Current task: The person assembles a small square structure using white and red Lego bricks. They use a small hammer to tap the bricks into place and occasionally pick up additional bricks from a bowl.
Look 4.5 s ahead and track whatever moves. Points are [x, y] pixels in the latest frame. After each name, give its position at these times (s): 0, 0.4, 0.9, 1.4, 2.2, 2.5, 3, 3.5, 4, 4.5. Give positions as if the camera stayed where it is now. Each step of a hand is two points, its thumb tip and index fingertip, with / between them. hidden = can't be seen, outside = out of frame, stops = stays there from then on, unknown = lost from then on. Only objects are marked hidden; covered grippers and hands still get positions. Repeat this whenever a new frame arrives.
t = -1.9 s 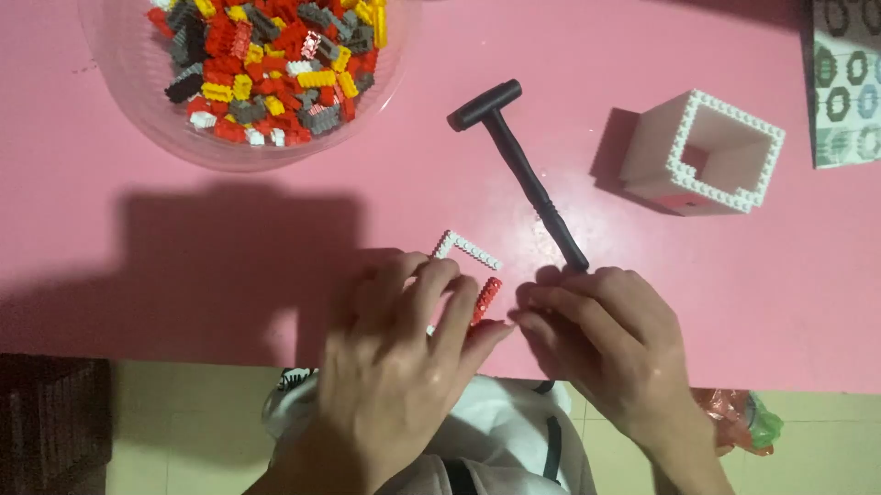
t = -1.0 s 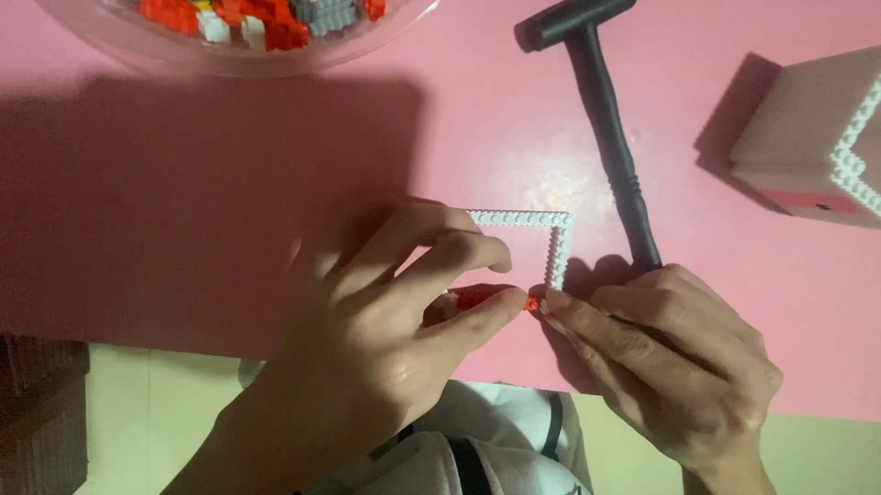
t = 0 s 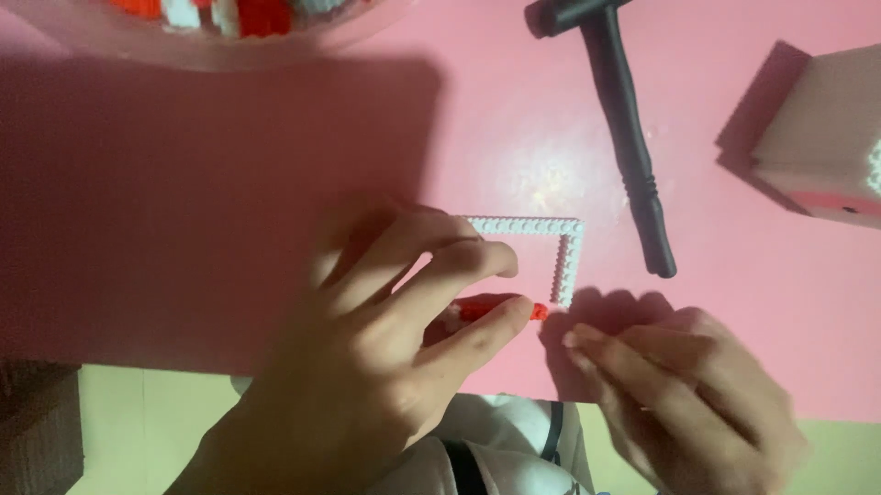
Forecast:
white and red brick frame: [518, 264] [525, 262] [522, 262] [519, 264] [519, 261] [534, 266] [594, 307] [588, 295] [579, 292] [578, 292]
tiny white brick: [569, 340] [557, 322] [556, 318] [555, 316] hidden hidden hidden hidden hidden hidden
left hand: [505, 295]/[514, 298] [507, 291]/[523, 299] [514, 284]/[526, 297] [503, 295]/[516, 302] [542, 294]/[534, 300] [542, 336]/[571, 304] [584, 250]/[581, 257] [576, 232]/[581, 234] [562, 229]/[571, 238] [556, 225]/[571, 235]
right hand: [563, 342]/[576, 329] [563, 335]/[569, 310] [568, 302]/[573, 302] [565, 320]/[566, 308] [568, 341]/[598, 325] [522, 314]/[597, 266] [599, 278]/[621, 243] [607, 246]/[623, 247] [592, 250]/[615, 249] [595, 252]/[618, 248]

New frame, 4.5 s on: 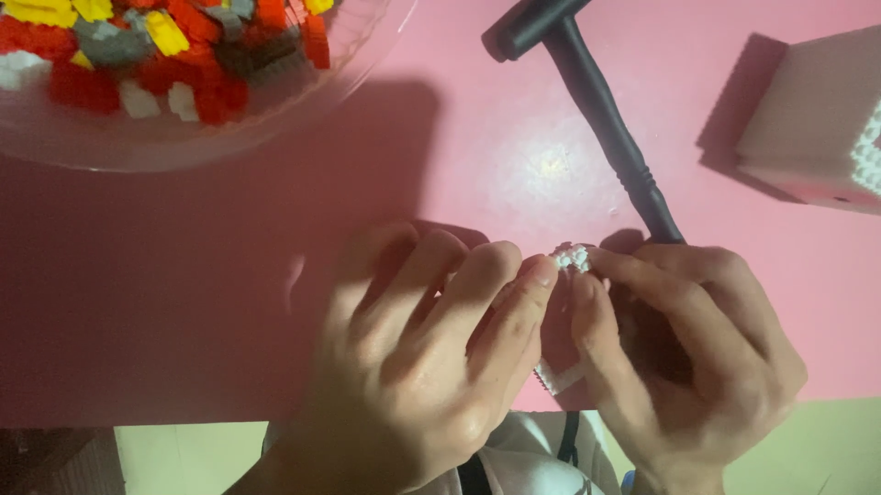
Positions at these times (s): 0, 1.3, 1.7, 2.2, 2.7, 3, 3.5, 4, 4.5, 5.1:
white and red brick frame: [559, 316] [542, 358] [538, 356] [540, 358] [556, 352] [545, 383] [563, 417] [503, 386] [354, 350] [248, 390]
small black hammer: [603, 118] [671, 349] [717, 392] [799, 419] [696, 235] [677, 230] stops
left hand: [526, 258]/[541, 267] [531, 288]/[506, 311] [520, 287]/[494, 312] [538, 295]/[513, 300] [561, 417]/[585, 269] [558, 426]/[560, 322] [578, 456]/[515, 370] [563, 455]/[528, 456] [420, 370]/[244, 264] [245, 374]/[162, 251]
right hand: [576, 270]/[598, 263] [733, 426]/[689, 473] [753, 454]/outside [768, 442]/outside [747, 311]/[743, 298] [725, 297]/[736, 281] [654, 384]/[633, 368] [553, 383]/[556, 400] [636, 265]/[602, 258] unknown

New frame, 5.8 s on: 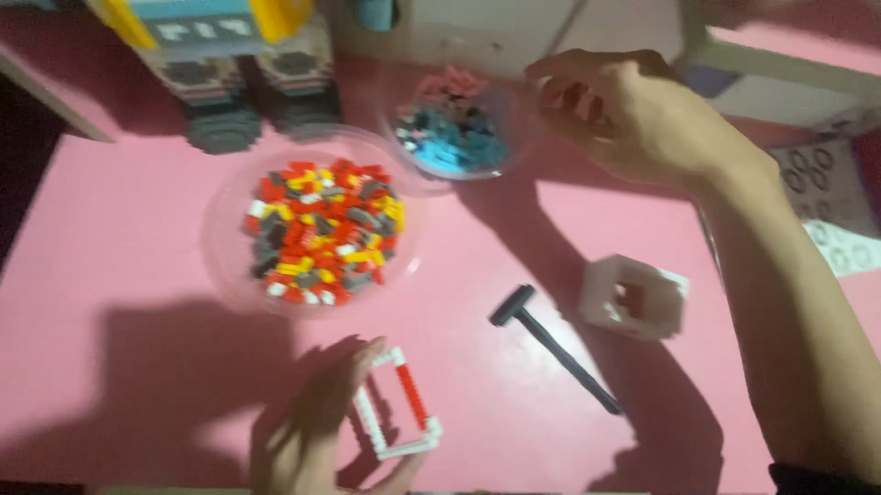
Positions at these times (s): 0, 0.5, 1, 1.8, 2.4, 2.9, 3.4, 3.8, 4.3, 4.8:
white and red brick frame: [395, 403] [647, 339] [658, 293] [656, 289] [654, 292] [655, 296] [652, 303] [644, 301] stops
left hand: [426, 420]/[370, 349] [570, 335]/[757, 267] [589, 283]/[735, 224] [630, 332]/[647, 194] [629, 327]/[632, 242] [631, 328]/[635, 247] [631, 349]/[628, 261] [624, 347]/[626, 260] [615, 344]/[615, 258] [621, 349]/[626, 261]
right hand: [546, 114]/[528, 82] [698, 309]/[663, 315] [696, 303]/[700, 307] [659, 321]/[678, 271] [661, 324]/[672, 274] [659, 325]/[674, 280] [651, 351]/[673, 276] [643, 340]/[666, 268] [643, 343]/[663, 274] [645, 345]/[667, 280]

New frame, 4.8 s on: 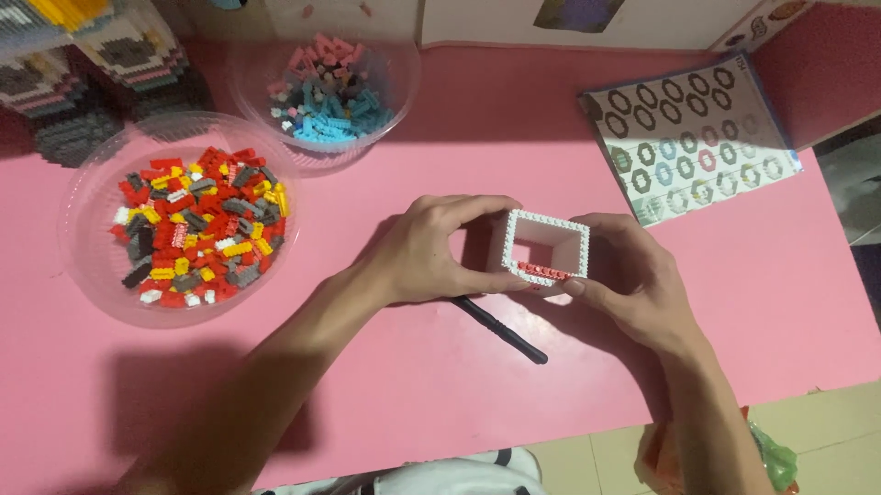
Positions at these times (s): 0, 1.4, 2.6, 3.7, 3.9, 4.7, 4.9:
white and red brick frame: [546, 247] [547, 249] [552, 217] [542, 186] [537, 179] [526, 168] [537, 171]
white brick box with pink door: [540, 253] [541, 253] [543, 237] [532, 212] [527, 207] [513, 200] [525, 206]
left hand: [519, 296]/[516, 207] [521, 281]/[520, 214] [523, 264]/[520, 181] [512, 217]/[497, 145] [507, 210]/[490, 142] [493, 187]/[482, 133] [505, 210]/[480, 125]
right hand: [564, 290]/[576, 222] [575, 282]/[568, 251] [565, 262]/[571, 203] [552, 230]/[565, 169] [557, 221]/[567, 165] [520, 255]/[553, 157] [532, 253]/[569, 164]

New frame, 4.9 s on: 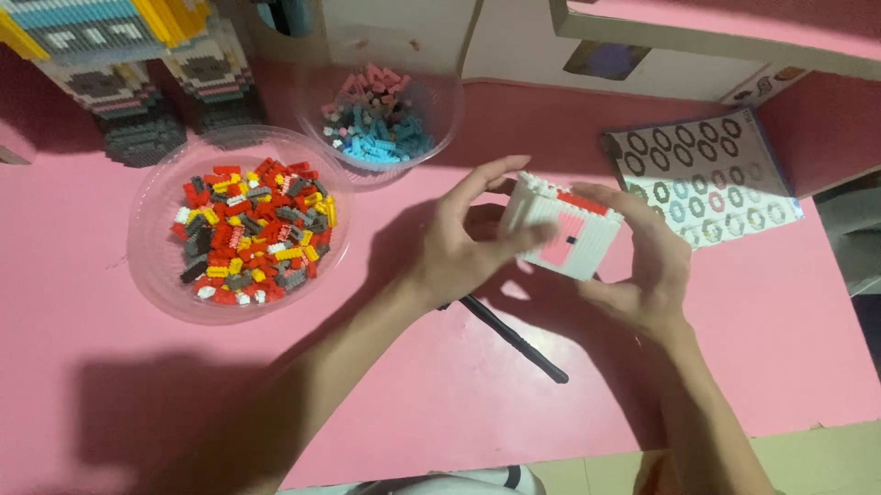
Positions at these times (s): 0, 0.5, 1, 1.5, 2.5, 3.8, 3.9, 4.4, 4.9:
white and red brick frame: [571, 198] [615, 242] [637, 266] [639, 283] [625, 278] [613, 278] [611, 276] [598, 275] [588, 256]
white brick box with pink door: [562, 228] [603, 269] [618, 298] [618, 311] [608, 304] [600, 305] [597, 306] [587, 305] [578, 281]
left hand: [544, 230]/[519, 153] [580, 302]/[574, 195] [591, 351]/[608, 229] [590, 336]/[603, 261] [579, 323]/[587, 254] [570, 346]/[565, 258] [568, 362]/[560, 258] [567, 351]/[552, 260] [541, 284]/[544, 243]
right hand: [561, 273]/[600, 193] [612, 330]/[659, 247] [624, 352]/[665, 264] [627, 354]/[663, 272] [611, 346]/[648, 273] [626, 361]/[646, 267] [621, 364]/[642, 266] [603, 355]/[625, 267] [589, 329]/[614, 247]

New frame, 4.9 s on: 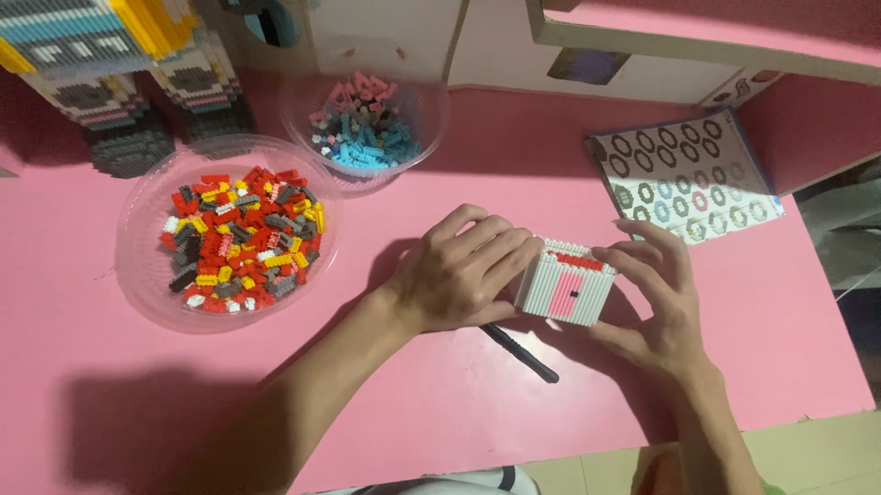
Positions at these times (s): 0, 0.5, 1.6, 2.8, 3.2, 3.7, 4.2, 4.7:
white and red brick frame: [575, 258] [515, 178] [509, 201] stops
white brick box with pink door: [566, 283] [509, 203] [505, 226] stops
left hand: [530, 287]/[532, 247] [483, 226]/[483, 166] [480, 251]/[478, 193] [477, 248]/[479, 188] [481, 247]/[481, 186] [480, 248]/[479, 190] [479, 246]/[478, 193] [471, 236]/[483, 187]
right hand: [579, 331]/[601, 250] [519, 234]/[539, 165] [520, 261]/[531, 190] [524, 260]/[531, 190] [521, 261]/[528, 191] [526, 262]/[538, 188] [531, 261]/[540, 197] [530, 265]/[547, 203]

